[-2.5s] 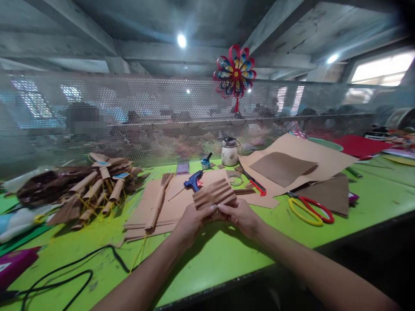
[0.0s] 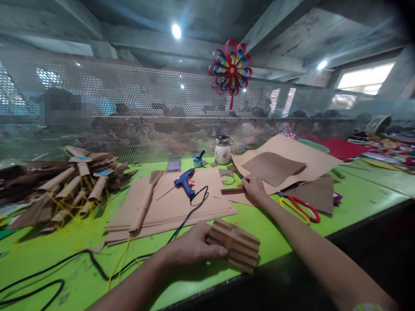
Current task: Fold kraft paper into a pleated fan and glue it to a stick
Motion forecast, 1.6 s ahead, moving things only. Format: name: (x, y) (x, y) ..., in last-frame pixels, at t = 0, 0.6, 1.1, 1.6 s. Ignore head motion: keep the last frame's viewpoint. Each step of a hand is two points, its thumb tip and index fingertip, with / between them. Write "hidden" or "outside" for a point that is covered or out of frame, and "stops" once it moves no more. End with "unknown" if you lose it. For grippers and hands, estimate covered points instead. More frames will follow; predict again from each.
light brown pleated kraft paper: (234, 244) (227, 228) (205, 202) (200, 196)
left hand: (231, 257)/(240, 248) (224, 235)/(229, 234) (206, 204)/(207, 201) (201, 197)/(200, 190)
right hand: (245, 180)/(243, 184) (253, 174)/(251, 176) (258, 168)/(253, 174) (254, 170)/(251, 177)

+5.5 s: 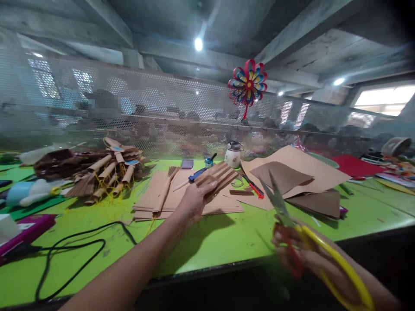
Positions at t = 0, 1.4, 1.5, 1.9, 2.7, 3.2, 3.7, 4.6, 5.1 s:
light brown pleated kraft paper: (216, 180) (216, 169) (215, 169) (215, 169) (216, 170) (217, 171) (217, 172) (217, 174) (225, 180)
scissors with red and yellow handles: (295, 233) (230, 215) (230, 215) (229, 215) (230, 216) (232, 218) (231, 217) (233, 221) (239, 217)
left hand: (219, 182)/(217, 172) (222, 180)/(216, 165) (222, 180)/(216, 166) (221, 179)/(215, 167) (217, 176)/(217, 170) (220, 176)/(219, 166) (219, 177)/(219, 169) (221, 178)/(221, 169) (229, 186)/(231, 177)
right hand: (285, 244)/(277, 229) (221, 208)/(222, 201) (220, 208)/(222, 202) (218, 209)/(220, 203) (221, 209)/(222, 205) (222, 210)/(222, 206) (224, 211)/(223, 208) (227, 215)/(224, 211) (233, 207)/(229, 207)

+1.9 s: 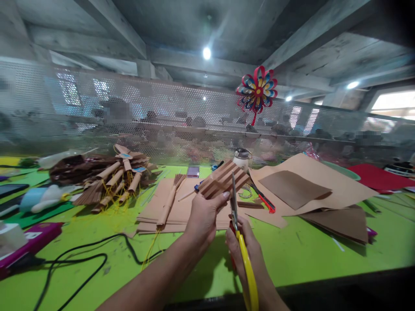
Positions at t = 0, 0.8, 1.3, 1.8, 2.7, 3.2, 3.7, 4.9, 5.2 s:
light brown pleated kraft paper: (224, 182) (225, 184) (226, 186) (226, 187) (226, 188) (235, 195) (235, 195) (237, 198) (236, 199)
scissors with red and yellow handles: (239, 235) (241, 236) (243, 238) (243, 238) (246, 242) (254, 238) (253, 237) (257, 235) (257, 235)
left hand: (231, 195)/(223, 180) (226, 191)/(226, 183) (229, 191)/(228, 179) (229, 192)/(228, 182) (231, 194)/(230, 183) (239, 204)/(242, 192) (240, 203)/(240, 190) (244, 209)/(244, 197) (245, 209)/(244, 197)
right hand: (227, 229)/(229, 220) (231, 229)/(230, 222) (231, 229)/(230, 223) (234, 231)/(232, 226) (237, 237)/(233, 229) (245, 228)/(238, 225) stops

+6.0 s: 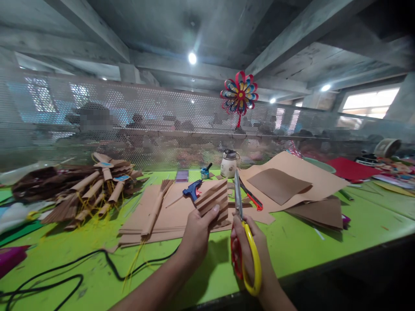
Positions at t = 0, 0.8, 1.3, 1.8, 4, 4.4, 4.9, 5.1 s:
light brown pleated kraft paper: (213, 201) (220, 210) (221, 210) (215, 205) hidden (197, 209) (188, 210) (188, 212)
darker brown pleated kraft paper: (245, 206) (245, 206) hidden hidden (239, 202) (246, 202) (246, 191) (234, 190)
scissors with red and yellow handles: (243, 224) (257, 228) (263, 240) stops
left hand: (222, 207)/(225, 198) (227, 219)/(228, 208) (226, 216)/(226, 214) (216, 208)/(213, 211) unknown
right hand: (235, 219)/(233, 217) (254, 220)/(252, 213) (224, 207)/(225, 213) (219, 207)/(216, 207) (248, 209)/(241, 204) (247, 209)/(246, 210) (251, 195)/(250, 196) (238, 191)/(237, 193)

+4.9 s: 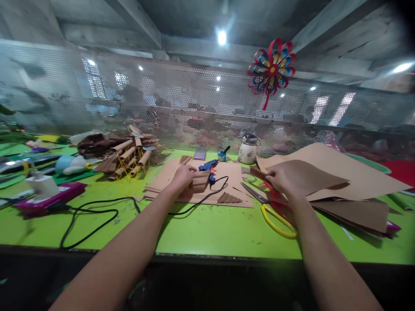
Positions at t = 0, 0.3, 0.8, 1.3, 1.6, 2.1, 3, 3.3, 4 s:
darker brown pleated kraft paper: (261, 175) (248, 170) (223, 174) (226, 177) (232, 173) (230, 178) (226, 180) (223, 177) (237, 171)
left hand: (193, 176)/(198, 172) (194, 176)/(198, 173) (232, 178)/(231, 182) (229, 181)/(229, 182) (224, 179)/(218, 183) (219, 167)/(215, 168) (219, 171)/(218, 174) (217, 166)/(215, 169) (218, 166)/(215, 171)
right hand: (266, 178)/(264, 179) (252, 171)/(250, 174) (229, 181)/(231, 186) (235, 176)/(239, 184) (244, 171)/(245, 177) (237, 177)/(241, 184) (232, 183)/(226, 182) (228, 189)/(226, 190) (237, 179)/(234, 173)

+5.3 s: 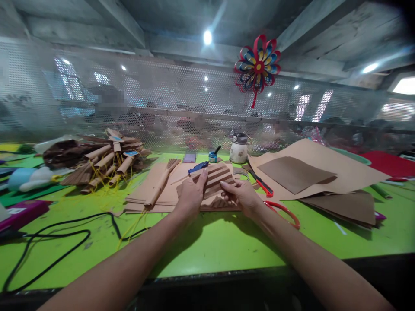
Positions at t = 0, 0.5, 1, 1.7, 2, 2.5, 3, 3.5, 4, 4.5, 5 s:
darker brown pleated kraft paper: (215, 181) (212, 177) (222, 190) (209, 175) (204, 170) (197, 160) (194, 154) (197, 154) (199, 157) stops
scissors with red and yellow handles: (272, 208) (272, 208) (272, 208) (272, 208) (263, 214) (274, 220) hidden hidden hidden hidden hidden
right hand: (222, 183)/(225, 190) (226, 177)/(226, 191) (231, 173)/(230, 181) (246, 184)/(252, 192) (274, 220)/(260, 201) (271, 215)/(270, 209) (198, 210)/(206, 211) (201, 205)/(205, 207) (201, 207)/(206, 205) stops

